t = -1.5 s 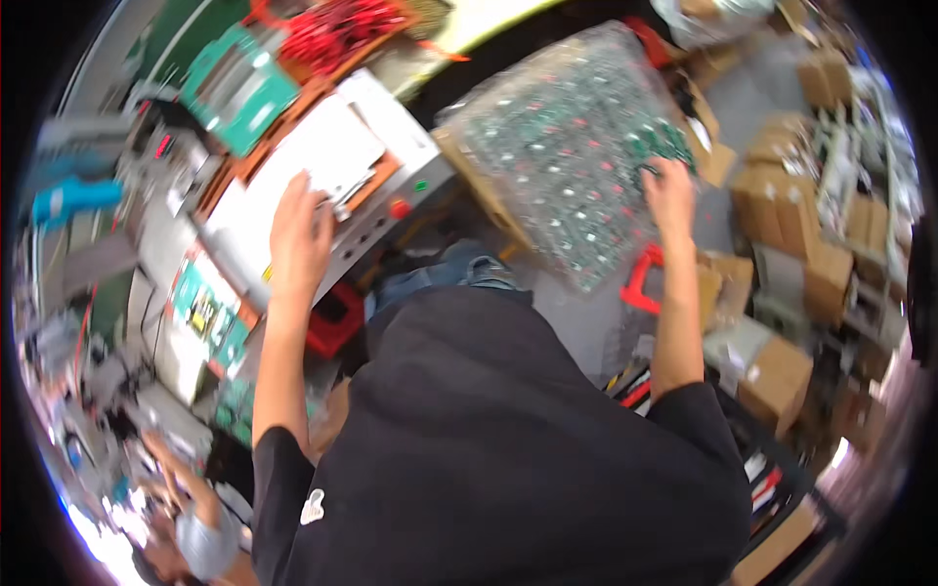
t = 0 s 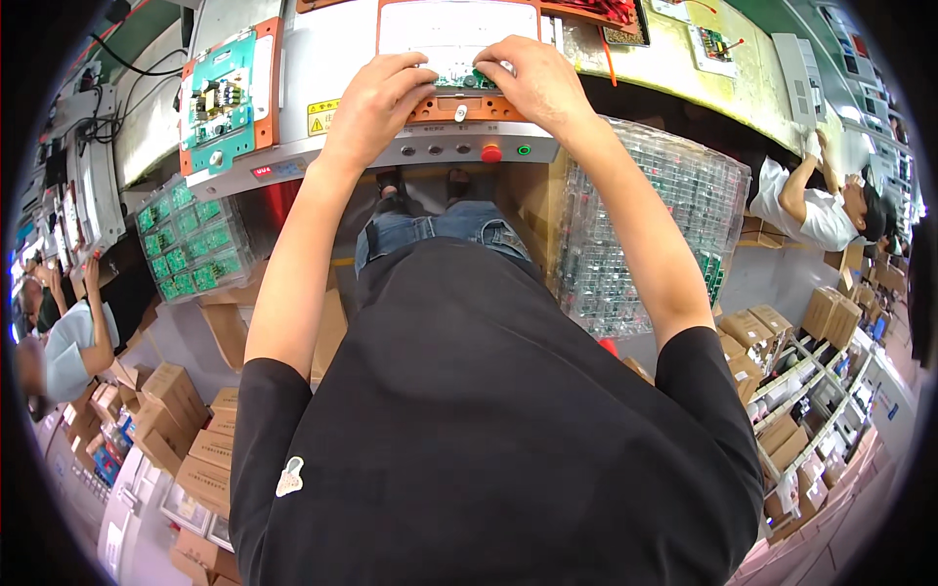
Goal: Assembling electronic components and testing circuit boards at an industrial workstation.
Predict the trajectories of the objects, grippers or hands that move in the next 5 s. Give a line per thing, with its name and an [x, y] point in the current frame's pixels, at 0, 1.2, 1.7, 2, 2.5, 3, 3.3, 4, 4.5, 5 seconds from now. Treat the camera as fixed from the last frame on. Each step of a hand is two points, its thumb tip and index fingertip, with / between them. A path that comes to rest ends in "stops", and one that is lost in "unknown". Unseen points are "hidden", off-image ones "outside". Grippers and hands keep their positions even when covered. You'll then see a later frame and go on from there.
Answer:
green hinged fixture lid: hidden [424, 62] [457, 45] stops
yellow power circuit board: hidden hidden [212, 286] [229, 266] [274, 225] [458, 54] [467, 54] [472, 46] stops
green hinged fixture lid: [221, 103] [221, 103] [221, 103] [221, 103] [221, 103] [221, 103] [221, 103] [221, 103] [281, 73] [237, 77]
left hand: [427, 91]/[429, 74] [368, 188]/[363, 187] [245, 276]/[226, 279] [249, 273]/[238, 272] [378, 137]/[409, 104] [435, 84]/[438, 59] [456, 77]/[457, 60] [319, 129]/[297, 134] [346, 132]/[342, 146] [242, 162]/[259, 198]
right hand: [484, 64]/[485, 57] [476, 136]/[468, 117] [579, 107]/[592, 103] [647, 96]/[645, 79] [438, 168]/[390, 136] [477, 82]/[486, 55] [501, 79]/[510, 48] [394, 130]/[385, 119] [365, 160]/[355, 128] [363, 98]/[352, 89]

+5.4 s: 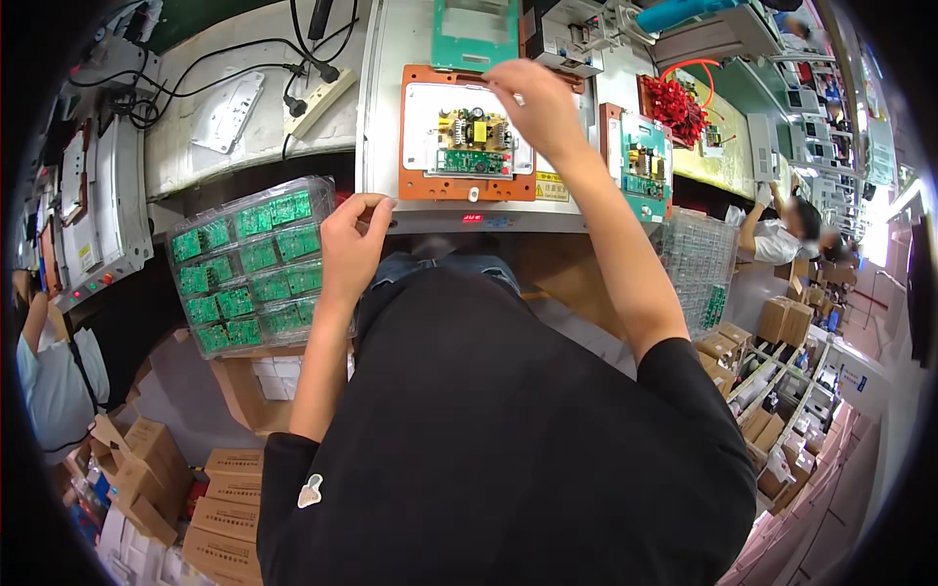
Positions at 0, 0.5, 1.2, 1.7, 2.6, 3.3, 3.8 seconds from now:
white housing with circuit boards: [469, 132] [464, 139] [484, 216] [519, 205] [637, 193] [667, 212] [616, 180]
red connector wire: hidden hidden hidden [653, 70] [609, 183] [576, 165] [633, 161]
left hand: [386, 202]/[388, 204] [383, 238]/[375, 195] [393, 245]/[384, 212] [423, 239]/[412, 199] [532, 213]/[497, 159] [541, 220]/[530, 185] [524, 188]/[498, 139]
right hand: [494, 88]/[489, 72] [486, 116]/[482, 98] [602, 89]/[607, 84] [653, 75]/[646, 65] [608, 192]/[603, 179] [582, 186]/[588, 167] [578, 193]/[576, 181]

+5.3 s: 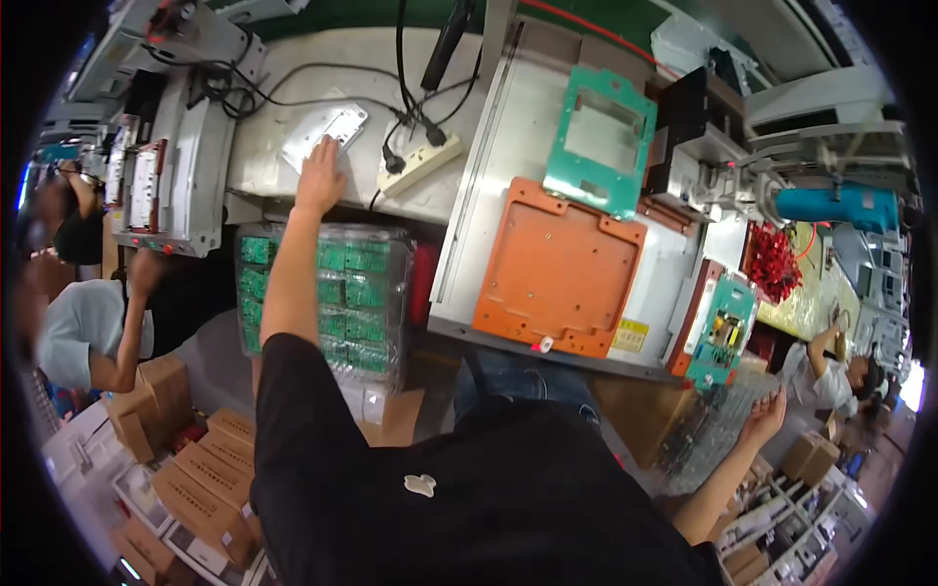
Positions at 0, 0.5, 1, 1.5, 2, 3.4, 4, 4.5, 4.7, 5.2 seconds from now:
green hinged fixture lid: [601, 141] [601, 141] [601, 141] [601, 141] [601, 141] [572, 255] [601, 197] stops
white plastic housing: [325, 136] [346, 185] [481, 195] [478, 191] [583, 276] stops
small green circuit board: hidden hidden [731, 453] [753, 423] [582, 291] [573, 314] stops
yellow power circuit board: hidden hidden hidden hidden hidden hidden hidden [294, 310] [342, 286] [570, 265]
left hand: [337, 177]/[332, 142] [301, 222]/[294, 193] [403, 195]/[420, 187] [402, 202]/[418, 179] [517, 220]/[524, 210] [502, 275]/[492, 257] [415, 234]/[410, 215] [308, 300]/[298, 294] [324, 281]/[337, 258] [530, 253]/[533, 228]
right hand: [781, 394]/[781, 383] [760, 392]/[761, 379] [731, 451]/[734, 448] [737, 430]/[745, 423] [570, 238]/[569, 225] [567, 289]/[562, 276] [653, 296]/[639, 287] [613, 337]/[595, 340] [527, 350]/[523, 318] [568, 256]/[576, 226]

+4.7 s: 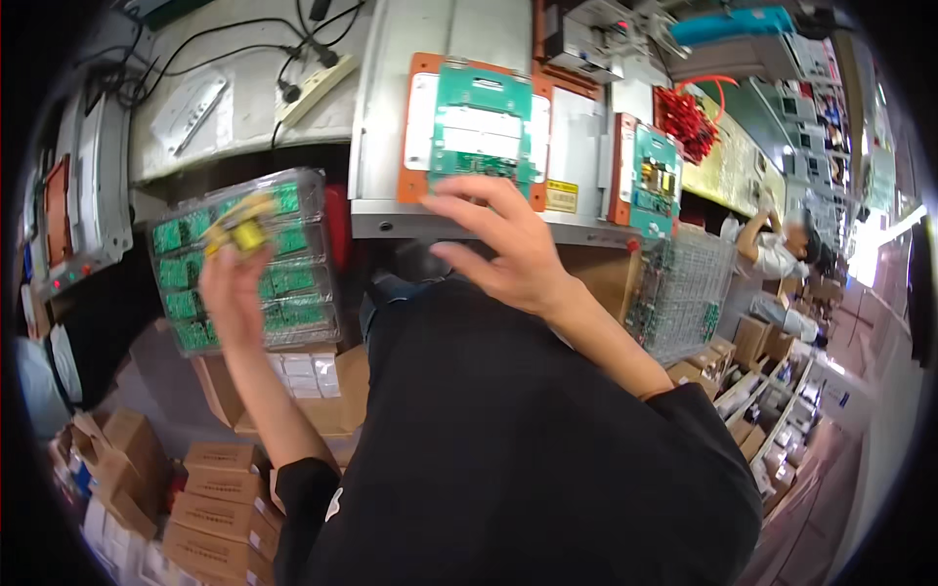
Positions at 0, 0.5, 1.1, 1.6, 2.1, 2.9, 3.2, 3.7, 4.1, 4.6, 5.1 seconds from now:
yellow power circuit board: [240, 227] [471, 137] [504, 44] stops
left hand: [226, 246]/[234, 220] [425, 157]/[424, 131] [321, 220]/[301, 179] [295, 208]/[284, 186] [558, 192]/[558, 181] [550, 203]/[552, 190] [543, 198]/[558, 191] [495, 186]/[498, 173] [310, 160]/[303, 146] [352, 147]/[345, 135] [317, 146]/[318, 142]
right hand: [444, 244]/[431, 204] [465, 155]/[468, 123] [545, 195]/[548, 179] [567, 228]/[562, 228] [574, 253]/[564, 262] [608, 247]/[602, 252] [593, 249]/[590, 254] [563, 252]/[564, 260] [483, 256]/[503, 267] [503, 249]/[507, 244] [474, 241]/[485, 239]

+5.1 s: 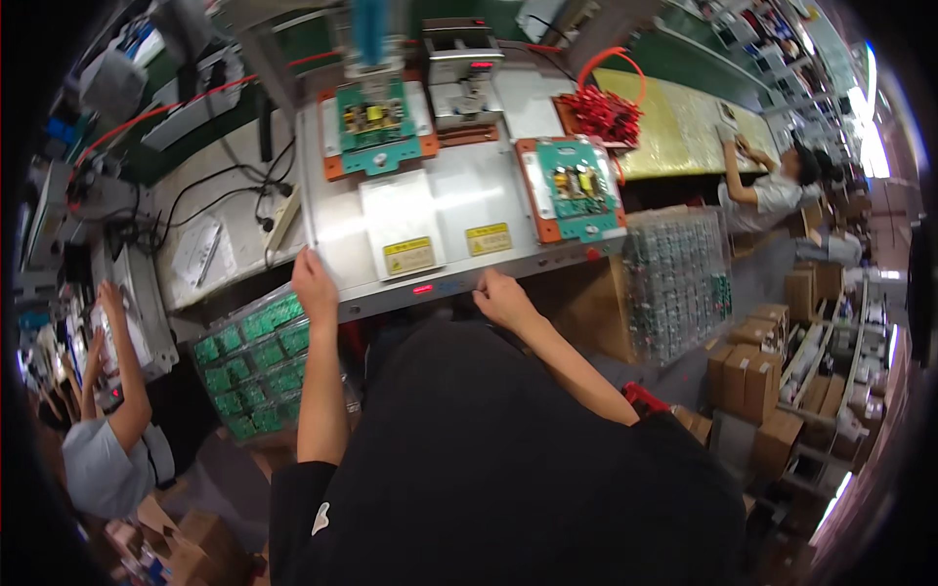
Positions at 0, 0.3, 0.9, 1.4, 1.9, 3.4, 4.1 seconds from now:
left hand: [309, 251]/[310, 247] [274, 253]/[279, 261] [256, 257]/[260, 263] [261, 255]/[263, 258] [262, 257]/[265, 271] [279, 242]/[288, 239] [363, 155]/[360, 140]
right hand: [476, 292]/[485, 288] [453, 286]/[457, 287] [498, 259]/[484, 279] [502, 259]/[486, 277] [506, 258]/[491, 275] [595, 244]/[583, 256] [551, 307]/[541, 312]

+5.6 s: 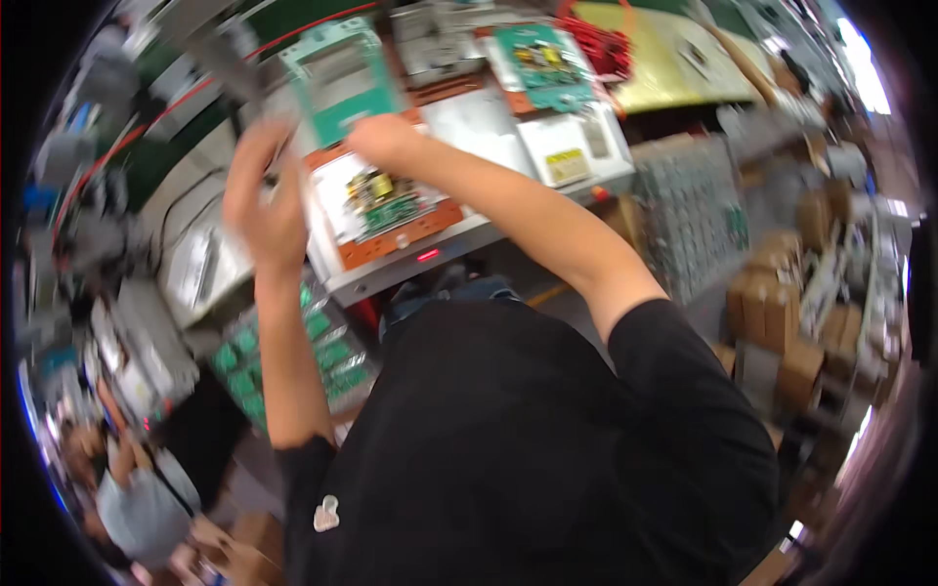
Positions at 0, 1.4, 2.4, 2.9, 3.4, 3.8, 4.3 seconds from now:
white plastic housing: [375, 188] hidden [507, 144] [521, 147] [593, 145] [654, 58] hidden
small green circuit board: [391, 214] hidden [544, 203] [568, 210] [592, 178] [654, 68] hidden
yellow power circuit board: [378, 186] hidden [526, 153] [550, 158] [595, 151] [649, 50] hidden
red connector wire: hidden [549, 20] [561, 133] [542, 141] [583, 178] [677, 86] hidden
right hand: [367, 152]/[367, 152] [553, 29]/[549, 22] [570, 142]/[561, 124] [566, 144]/[559, 134] [581, 170]/[560, 138] [679, 76]/[667, 77] [706, 143]/[698, 149]

